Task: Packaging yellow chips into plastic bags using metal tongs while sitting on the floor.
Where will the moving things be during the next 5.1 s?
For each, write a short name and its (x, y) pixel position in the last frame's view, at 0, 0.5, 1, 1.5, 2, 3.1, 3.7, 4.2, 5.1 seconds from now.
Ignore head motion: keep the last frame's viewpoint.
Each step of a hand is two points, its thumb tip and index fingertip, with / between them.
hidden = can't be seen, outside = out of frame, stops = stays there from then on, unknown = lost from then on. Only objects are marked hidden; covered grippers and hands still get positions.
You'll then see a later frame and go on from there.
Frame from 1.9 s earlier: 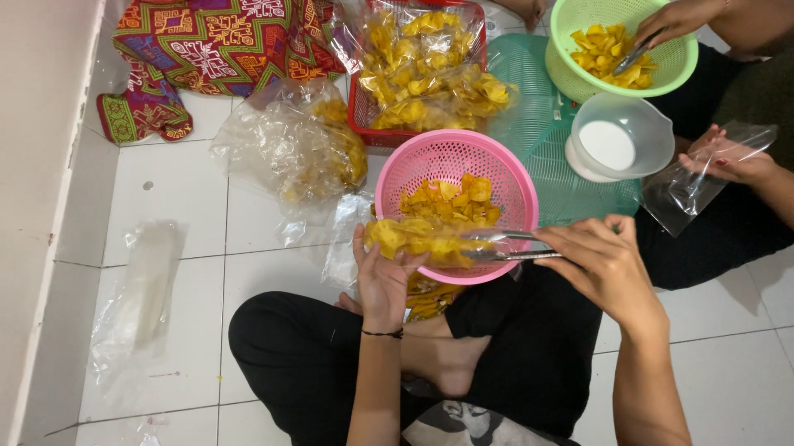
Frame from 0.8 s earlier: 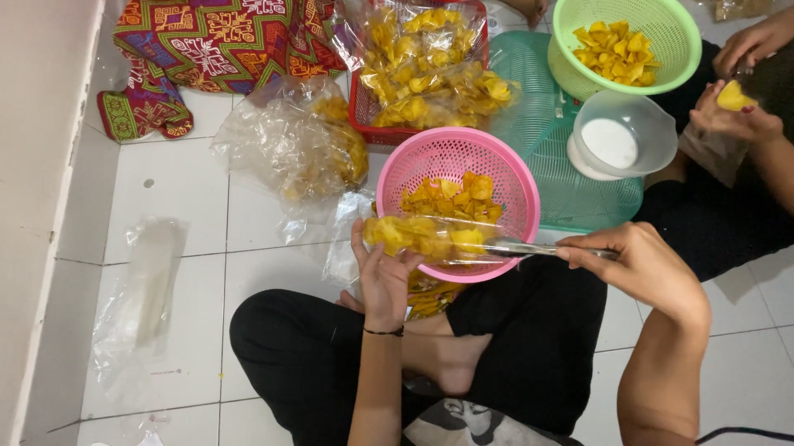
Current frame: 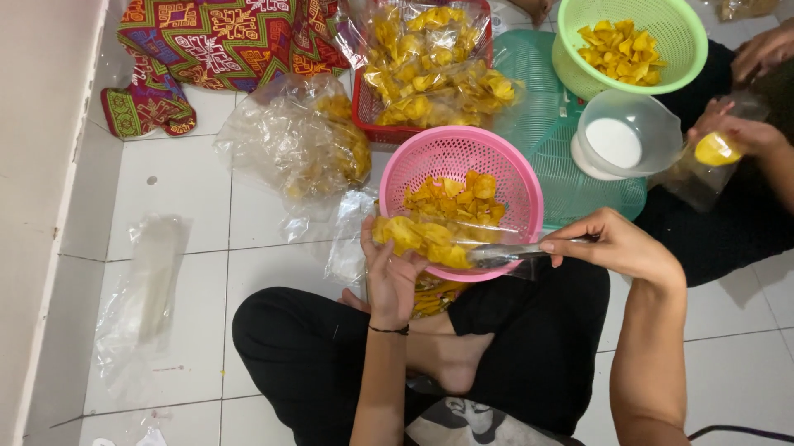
metal tongs: (527, 251) (521, 246) (520, 250) (523, 248) (526, 252) (592, 206) (528, 217) (540, 216) (605, 240)
clear plastic bag of yellow chips: (434, 243) (437, 241) (437, 240) (438, 240) (437, 240) (421, 230) stops
left hand: (395, 246)/(372, 214) (397, 244)/(377, 215) (401, 245)/(379, 213) (399, 246)/(376, 213) (400, 246)/(376, 213) (370, 247)/(346, 227) (371, 244)/(350, 225) (370, 245)/(347, 229) (371, 250)/(343, 226)
right hand: (552, 251)/(541, 247) (547, 242)/(538, 245) (544, 241)/(544, 255) (549, 246)/(543, 252) (550, 247)/(548, 255) (593, 233)/(612, 197) (533, 227)/(535, 216) (549, 226)/(553, 212) (608, 255)/(628, 237)

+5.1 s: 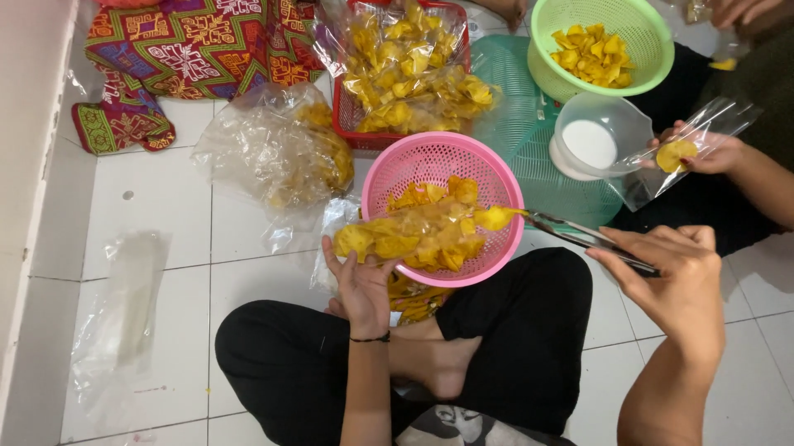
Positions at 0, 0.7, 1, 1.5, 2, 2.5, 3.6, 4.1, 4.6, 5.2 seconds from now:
metal tongs: (586, 239) (522, 247) (506, 244) (520, 239) (516, 218) (490, 215) (551, 234) (497, 249) (555, 213) (505, 215)
clear plastic bag of yellow chips: (404, 237) (409, 240) (411, 241) (414, 240) (400, 232) (399, 235) (404, 237) (423, 245) (408, 237) (407, 237)
left hand: (355, 256)/(326, 233) (368, 256)/(337, 228) (369, 250)/(343, 230) (370, 249)/(344, 231) (351, 249)/(321, 232) (351, 250)/(321, 233) (355, 257)/(328, 233) (376, 253)/(357, 222) (354, 252)/(335, 233) (352, 251)/(332, 232)
right hand: (589, 254)/(608, 235) (526, 259)/(534, 240) (511, 254)/(514, 241) (531, 252)/(534, 234) (527, 233)/(529, 218) (489, 220)/(492, 215) (575, 255)/(582, 235) (523, 268)/(521, 248) (578, 231)/(585, 213) (511, 223)/(513, 212)

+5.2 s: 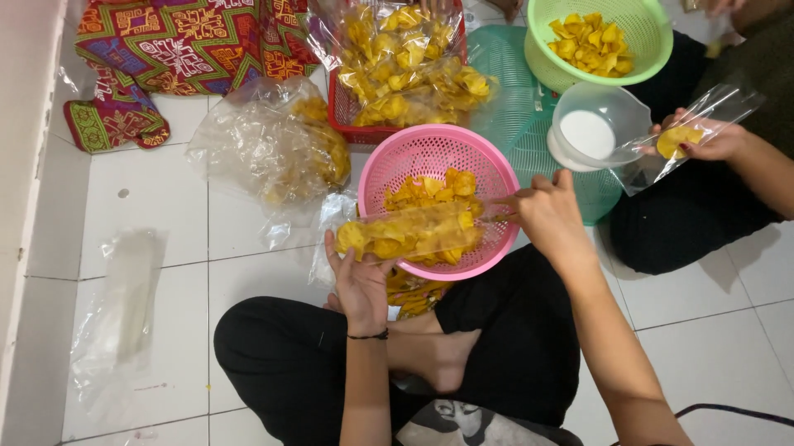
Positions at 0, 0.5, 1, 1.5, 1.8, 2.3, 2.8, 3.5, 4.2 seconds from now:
metal tongs: (502, 209) (495, 214) (491, 211) (500, 209) (501, 214) (502, 201) (491, 211) (559, 226) (478, 240)
right hand: (508, 218)/(510, 207) (495, 216)/(501, 215) (495, 219)/(497, 209) (508, 223)/(516, 212) (512, 226)/(515, 216) (506, 218)/(509, 197) (497, 218)/(500, 216) (584, 247)/(596, 228) (506, 248)/(501, 239)

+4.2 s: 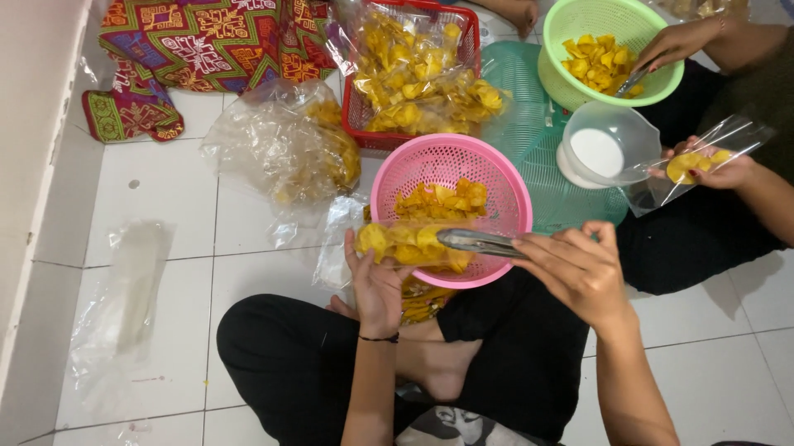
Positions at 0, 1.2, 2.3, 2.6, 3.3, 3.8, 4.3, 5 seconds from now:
metal tongs: (491, 244) (488, 226) stops
clear plastic bag of yellow chips: (417, 243) (421, 242) (402, 299) (455, 317) (533, 154) (546, 113) (478, 92) (478, 92)
left hand: (370, 250)/(349, 232) (361, 244)/(368, 220) (323, 261)/(340, 249) (363, 256)/(341, 247) (350, 267)/(335, 259) (351, 260)/(336, 262) (344, 264)/(337, 265) (335, 251)/(337, 249)
right hand: (519, 254)/(515, 244) (493, 247)/(500, 218) (455, 306)/(435, 318) (475, 310)/(460, 316) (560, 179)/(553, 168) (563, 155)/(558, 141) (521, 83)/(501, 84) (477, 274)/(473, 267)

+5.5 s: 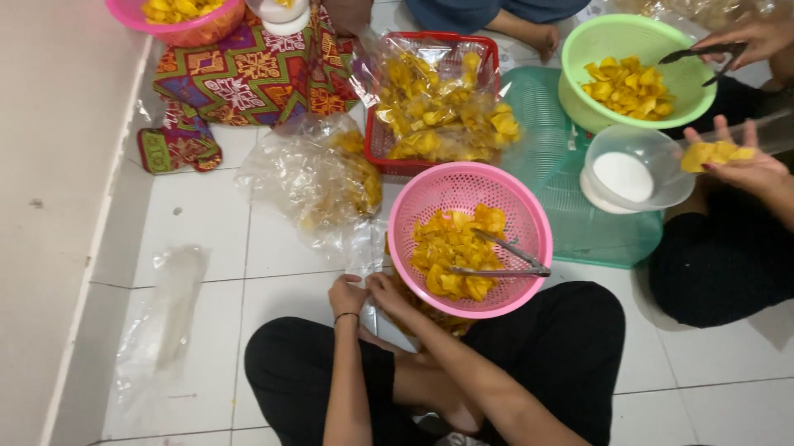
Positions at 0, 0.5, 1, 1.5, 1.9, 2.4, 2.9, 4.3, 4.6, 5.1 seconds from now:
empty clear plastic bag: (361, 250) (322, 278) (323, 281) (332, 273) (327, 277) (319, 296) (325, 297) (351, 292) (363, 295) (367, 298)
left hand: (365, 289)/(358, 283) (342, 284)/(325, 269) (297, 275)/(301, 268) (304, 274)/(309, 276) (311, 273)/(313, 285) (336, 285)/(336, 299) (301, 303)/(310, 276) (331, 286)/(325, 251) (347, 286)/(344, 251) (351, 286)/(356, 254)
right hand: (367, 276)/(364, 280) (347, 288)/(350, 298) (349, 294)/(333, 269) (352, 306)/(337, 291) (344, 315)/(341, 305) (345, 322)/(346, 284) (375, 301)/(357, 289) (434, 288)/(443, 281) (433, 323)/(431, 315) (429, 318)/(428, 314)

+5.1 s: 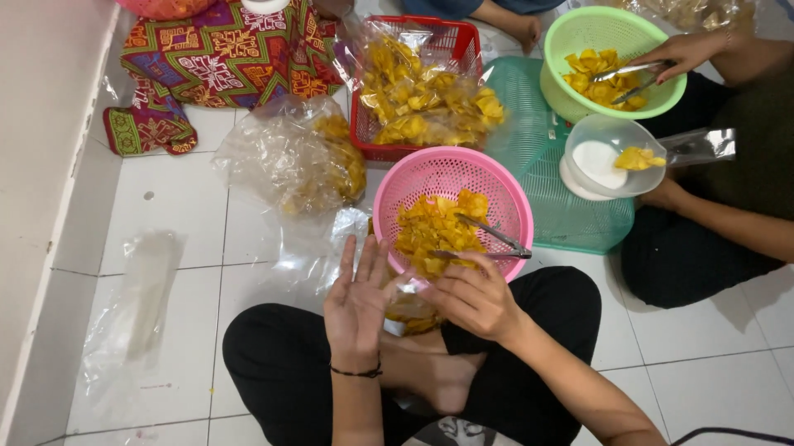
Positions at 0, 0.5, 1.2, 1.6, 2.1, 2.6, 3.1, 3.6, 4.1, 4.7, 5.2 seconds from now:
empty clear plastic bag: (362, 280) (362, 280) (366, 284) (373, 297) (360, 300) (361, 290) (368, 291) (374, 290) (382, 286) stops
left hand: (349, 267)/(352, 236) (352, 265)/(359, 236) (346, 261)/(353, 231) (304, 274)/(310, 248) (291, 275)/(299, 257) (313, 269)/(314, 244) (325, 272)/(316, 247) (339, 284)/(321, 244) (348, 281)/(338, 239) (357, 286)/(336, 234) (376, 282)/(358, 233)
right hand: (430, 296)/(428, 292) (436, 296)/(423, 282) (435, 303)/(425, 304) (433, 311)/(428, 312) (429, 317)/(423, 311) (419, 312)/(409, 304) (422, 314)/(404, 305) (414, 338)/(406, 316) (418, 324)/(405, 309) (425, 330)/(401, 309) (428, 328)/(402, 303)

